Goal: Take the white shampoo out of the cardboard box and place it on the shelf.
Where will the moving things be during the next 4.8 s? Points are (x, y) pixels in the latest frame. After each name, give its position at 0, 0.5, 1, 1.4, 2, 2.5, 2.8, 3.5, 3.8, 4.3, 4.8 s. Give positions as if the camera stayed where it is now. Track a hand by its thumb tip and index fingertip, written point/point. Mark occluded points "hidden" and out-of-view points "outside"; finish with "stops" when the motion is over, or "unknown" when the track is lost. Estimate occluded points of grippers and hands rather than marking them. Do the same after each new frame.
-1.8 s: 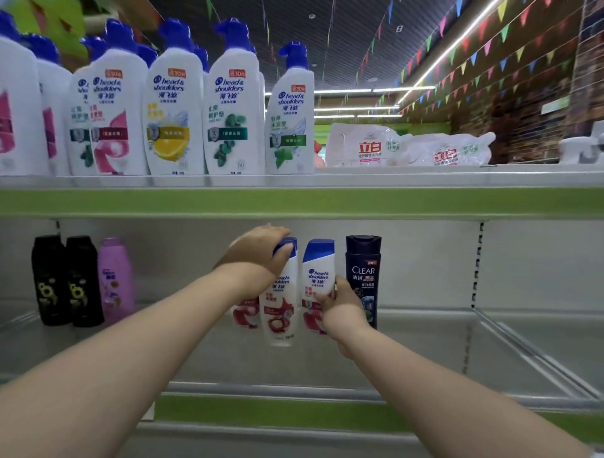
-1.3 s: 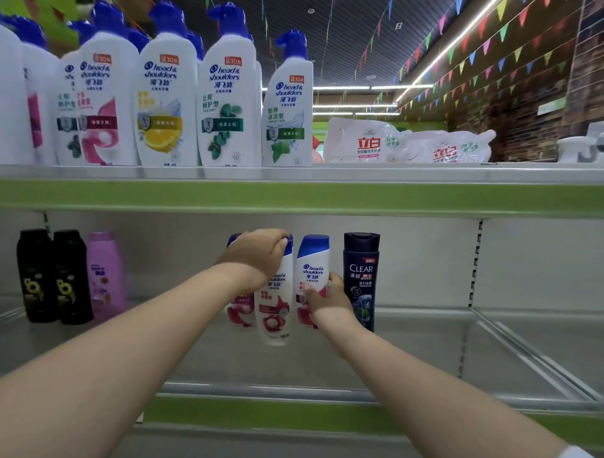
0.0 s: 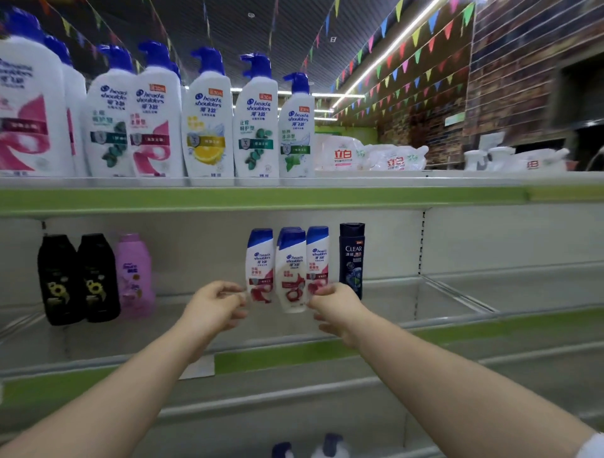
left hand: (243, 294)/(244, 290) (239, 380)/(240, 380) outside outside outside outside outside outside outside outside outside
right hand: (308, 301)/(311, 295) (313, 359)/(317, 353) outside outside outside outside outside outside outside outside outside

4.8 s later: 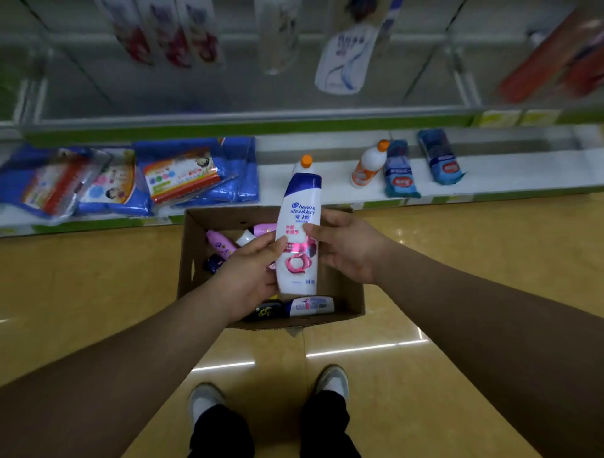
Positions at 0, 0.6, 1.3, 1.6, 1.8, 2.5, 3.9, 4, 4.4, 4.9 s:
left hand: (287, 241)/(293, 234) outside unknown
right hand: (301, 229)/(295, 218) outside unknown

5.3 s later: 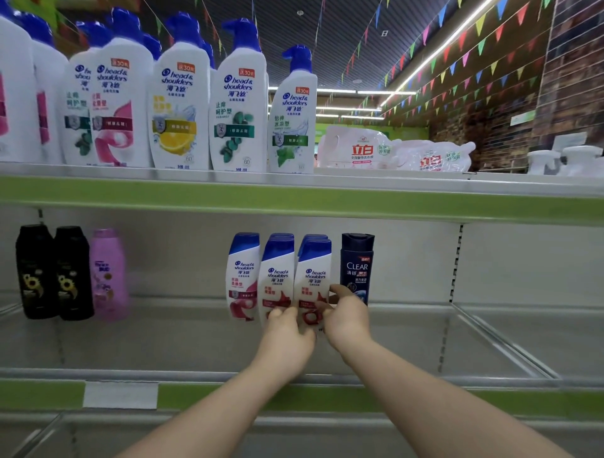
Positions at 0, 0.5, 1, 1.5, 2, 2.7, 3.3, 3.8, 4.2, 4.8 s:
left hand: (307, 325)/(306, 315) (296, 321)/(291, 305) (251, 342)/(259, 336) (190, 426)/(198, 426) outside outside outside outside outside outside
right hand: (330, 308)/(324, 286) (335, 313)/(332, 292) (300, 332)/(299, 323) (262, 416)/(270, 405) outside outside outside outside outside outside

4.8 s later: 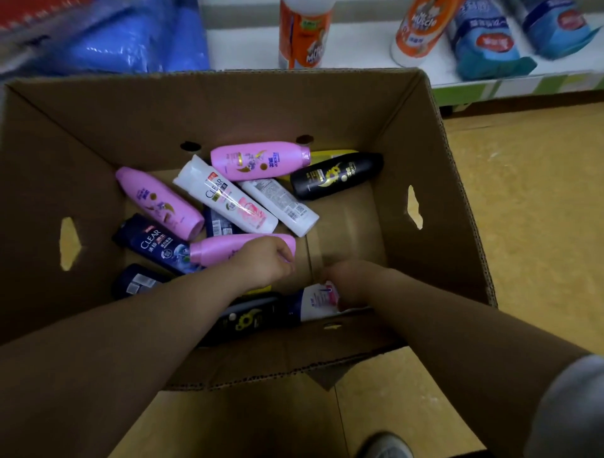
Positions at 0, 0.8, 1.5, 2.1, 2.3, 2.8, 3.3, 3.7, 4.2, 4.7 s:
white Head & Shoulders shampoo bottle with blue cap: (328, 300) (325, 303) (301, 219) (279, 223) (279, 227) (248, 206) hidden hidden hidden hidden
left hand: (295, 268)/(294, 262) (298, 248)/(300, 245) (312, 182)/(313, 203) (282, 193)/(288, 202) (273, 205)/(281, 206) (232, 160)/(258, 174) unknown
right hand: (336, 304)/(325, 283) (333, 302)/(324, 282) (287, 221)/(293, 208) (283, 218)/(284, 214) (282, 219)/(282, 216) (260, 179)/(255, 176) unknown

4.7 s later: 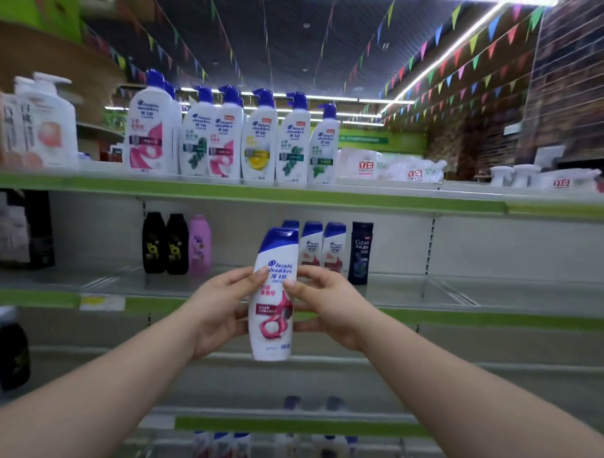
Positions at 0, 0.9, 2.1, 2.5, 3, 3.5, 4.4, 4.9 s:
white Head & Shoulders shampoo bottle with blue cap: (274, 294) (262, 260) (284, 254) stops
left hand: (269, 275)/(280, 277) (262, 268)/(262, 255) (280, 264)/(278, 250) (284, 264)/(282, 251) (286, 265)/(282, 257) (268, 274)/(268, 270) (222, 360)/(220, 359) outside
right hand: (282, 282)/(277, 271) (270, 256)/(271, 252) (314, 277)/(313, 276) (315, 278)/(314, 277) (316, 277)/(315, 276) (305, 264)/(305, 264) (262, 320)/(262, 322) (248, 441)/(241, 443)

